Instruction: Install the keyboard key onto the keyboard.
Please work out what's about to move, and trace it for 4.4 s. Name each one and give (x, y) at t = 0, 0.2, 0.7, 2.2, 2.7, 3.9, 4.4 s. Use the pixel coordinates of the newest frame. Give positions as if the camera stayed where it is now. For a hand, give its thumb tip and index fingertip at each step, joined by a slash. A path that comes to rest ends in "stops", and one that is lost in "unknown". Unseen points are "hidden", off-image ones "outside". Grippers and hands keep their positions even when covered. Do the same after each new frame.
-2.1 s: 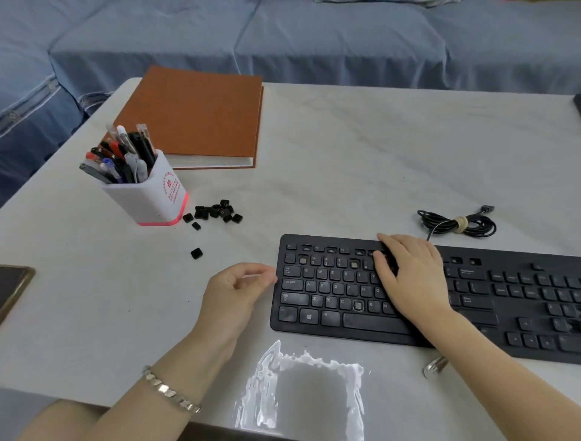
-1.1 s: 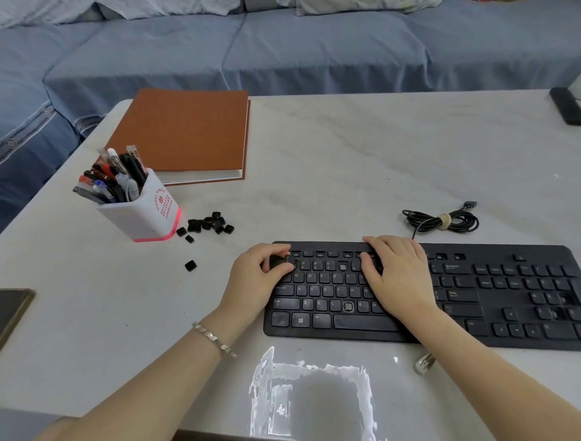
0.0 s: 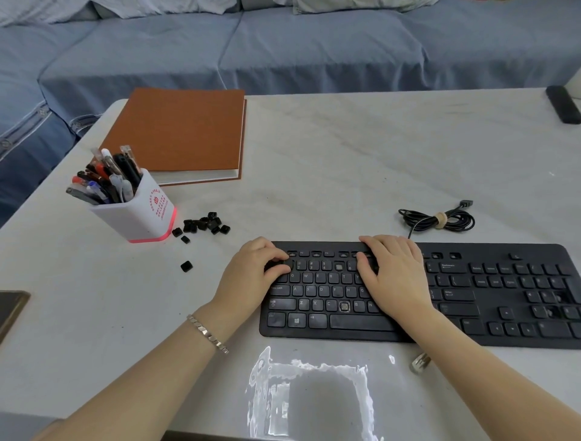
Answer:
black keycap: hidden hidden hidden hidden hidden (291, 281) (312, 290)
left hand: (287, 261)/(288, 253) (287, 261)/(290, 255) (287, 262)/(290, 256) (294, 261)/(283, 264) (237, 275)/(248, 253) (304, 294)/(296, 254) (322, 301)/(314, 262)

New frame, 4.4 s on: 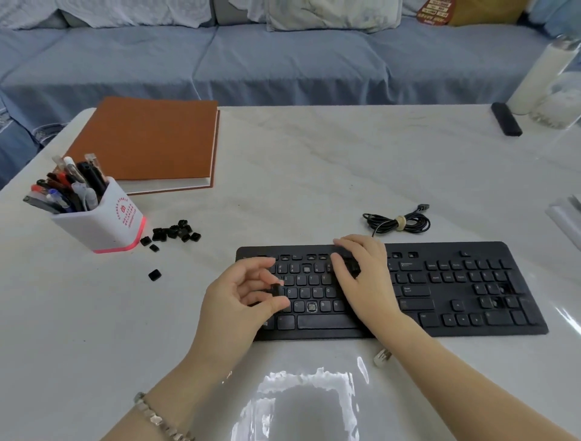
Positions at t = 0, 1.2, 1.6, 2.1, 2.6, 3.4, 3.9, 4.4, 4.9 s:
black keycap: (277, 290) (533, 296) (526, 293) (514, 295) (531, 284) (518, 286) (513, 286) (510, 288) (508, 288)
left hand: (287, 301)/(278, 263) (392, 278)/(375, 255) stops
right hand: (333, 253)/(331, 241) (528, 297)/(525, 292) (515, 297)/(514, 292) (511, 302)/(507, 296) (518, 292)/(512, 272) (509, 291)/(502, 281) (501, 291)/(500, 282) (500, 291)/(492, 283) (500, 292)/(492, 283)

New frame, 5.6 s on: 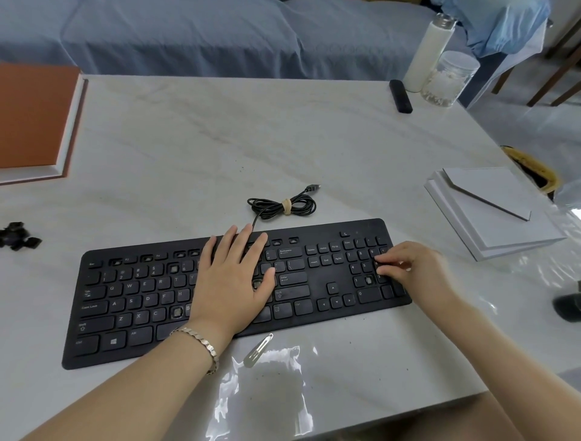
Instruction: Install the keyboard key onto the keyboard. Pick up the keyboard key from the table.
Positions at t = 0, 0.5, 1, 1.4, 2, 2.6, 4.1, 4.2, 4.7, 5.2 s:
black keycap: hidden hidden hidden hidden hidden hidden (162, 315) (164, 317) (216, 308) (213, 313)
black keycap: hidden hidden hidden hidden hidden hidden (151, 342) (154, 343) (144, 338) (138, 341)
bunch of black keycaps: (13, 236) (13, 236) (13, 236) (13, 236) (36, 234) (11, 301) outside stops
left hand: (267, 267)/(257, 244) (267, 267)/(257, 244) (267, 268)/(258, 246) (199, 284)/(211, 252) outside outside (176, 305)/(189, 312) (181, 304)/(187, 313) (166, 303)/(181, 298) (158, 310)/(175, 299)
right hand: (376, 266)/(372, 256) (377, 280)/(377, 263) (375, 278)/(373, 269) (271, 266)/(264, 269) (67, 280)/(69, 293) (8, 265)/(5, 243) (160, 326)/(170, 303) (163, 330)/(175, 307) (215, 319)/(219, 288) (215, 327)/(214, 299)

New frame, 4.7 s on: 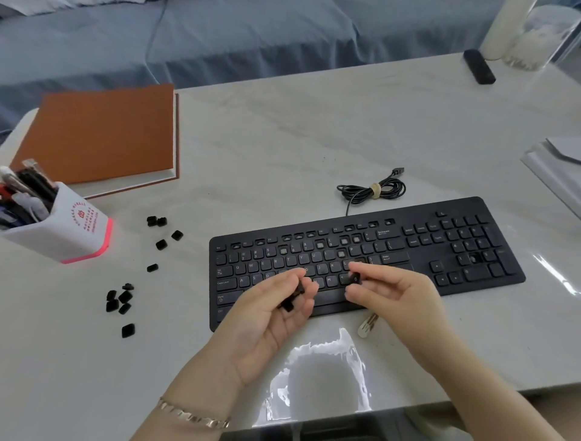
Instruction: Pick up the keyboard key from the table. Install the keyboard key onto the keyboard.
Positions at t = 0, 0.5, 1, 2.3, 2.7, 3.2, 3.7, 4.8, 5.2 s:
black keycap: (354, 277) (360, 280) (364, 261) (343, 252) stops
black keycap: (299, 288) (295, 289) (291, 297) (285, 291) (271, 297) (269, 301) (287, 266) (260, 244) (257, 250)
black keycap: (287, 305) (281, 307) (276, 315) (271, 312) (258, 315) (252, 321) hidden hidden hidden
left hand: (299, 276)/(312, 271) (293, 283)/(306, 273) (288, 291)/(299, 281) (280, 284)/(299, 278) (271, 294)/(280, 284) (267, 300)/(279, 288) (231, 282)/(244, 286) (212, 303)/(224, 273) (208, 290)/(222, 266)
right hand: (343, 290)/(346, 262) (348, 296)/(353, 269) (354, 267)/(353, 252) (340, 260)/(341, 251) (341, 263)/(342, 255) (261, 305)/(244, 293) (285, 268)/(282, 266) (259, 232)/(258, 232) (263, 252)/(271, 256)

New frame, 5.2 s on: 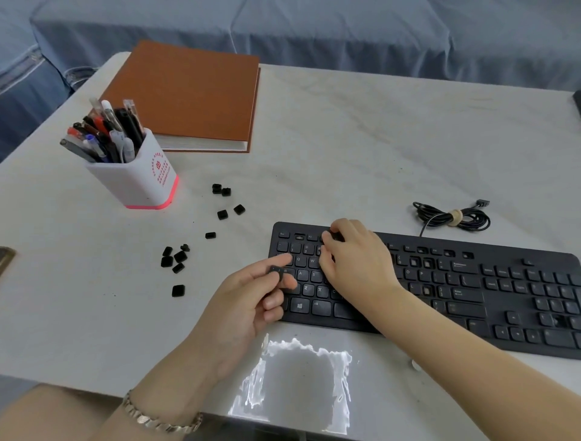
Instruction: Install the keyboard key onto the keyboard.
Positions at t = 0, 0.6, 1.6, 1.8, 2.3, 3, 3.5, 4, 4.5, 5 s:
black keycap: (276, 273) (313, 283) (446, 265) (435, 261) (428, 261) stops
black keycap: hidden hidden hidden hidden (352, 296) (357, 286) (357, 286) (350, 256) (362, 242) (365, 243)
left hand: (277, 276)/(296, 256) (276, 286)/(284, 282) (340, 295)/(344, 278) (344, 295)/(342, 286) (357, 312)/(358, 284) (356, 291)/(365, 278) (356, 290)/(367, 278) (352, 257)/(358, 252) (365, 239)/(366, 235) (367, 239)/(371, 235)
right hand: (328, 250)/(333, 257) (314, 289)/(306, 278) (440, 266)/(436, 253) (431, 262)/(427, 250) (428, 260)/(425, 255) (435, 270)/(425, 257) (433, 276)/(425, 267) (439, 257)/(441, 244) stops

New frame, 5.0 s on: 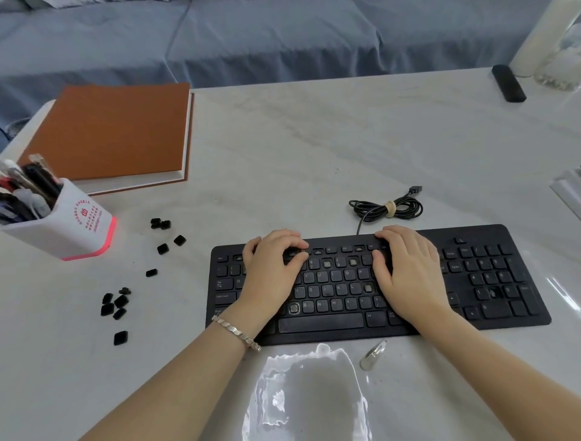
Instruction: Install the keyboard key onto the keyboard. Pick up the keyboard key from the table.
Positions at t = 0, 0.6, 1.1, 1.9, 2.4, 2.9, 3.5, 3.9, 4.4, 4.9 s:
black keycap: (304, 252) (304, 251) (317, 251) (315, 261) (312, 264) hidden hidden hidden hidden hidden
black keycap: (120, 338) (120, 338) (120, 338) (120, 338) (120, 338) (120, 338) (70, 331) (67, 322) (141, 299) (249, 290)
black keycap: hidden hidden hidden hidden hidden hidden (120, 313) (144, 302) (192, 281) (286, 285)
left hand: (305, 247)/(308, 242) (305, 247)/(309, 244) (319, 245)/(323, 242) (317, 257)/(322, 252) (309, 271)/(310, 276) (149, 332)/(132, 310) (67, 336)/(77, 325) (71, 324)/(75, 311) (159, 307)/(149, 279) (257, 299)/(255, 270)
right hand: (377, 249)/(379, 237) (377, 250)/(378, 237) (377, 249)/(378, 236) (377, 250)/(379, 236) (378, 250)/(379, 239) (274, 293)/(270, 300) (125, 304)/(111, 301) (130, 309)/(139, 305) (191, 284)/(176, 271) (286, 303)/(272, 270)

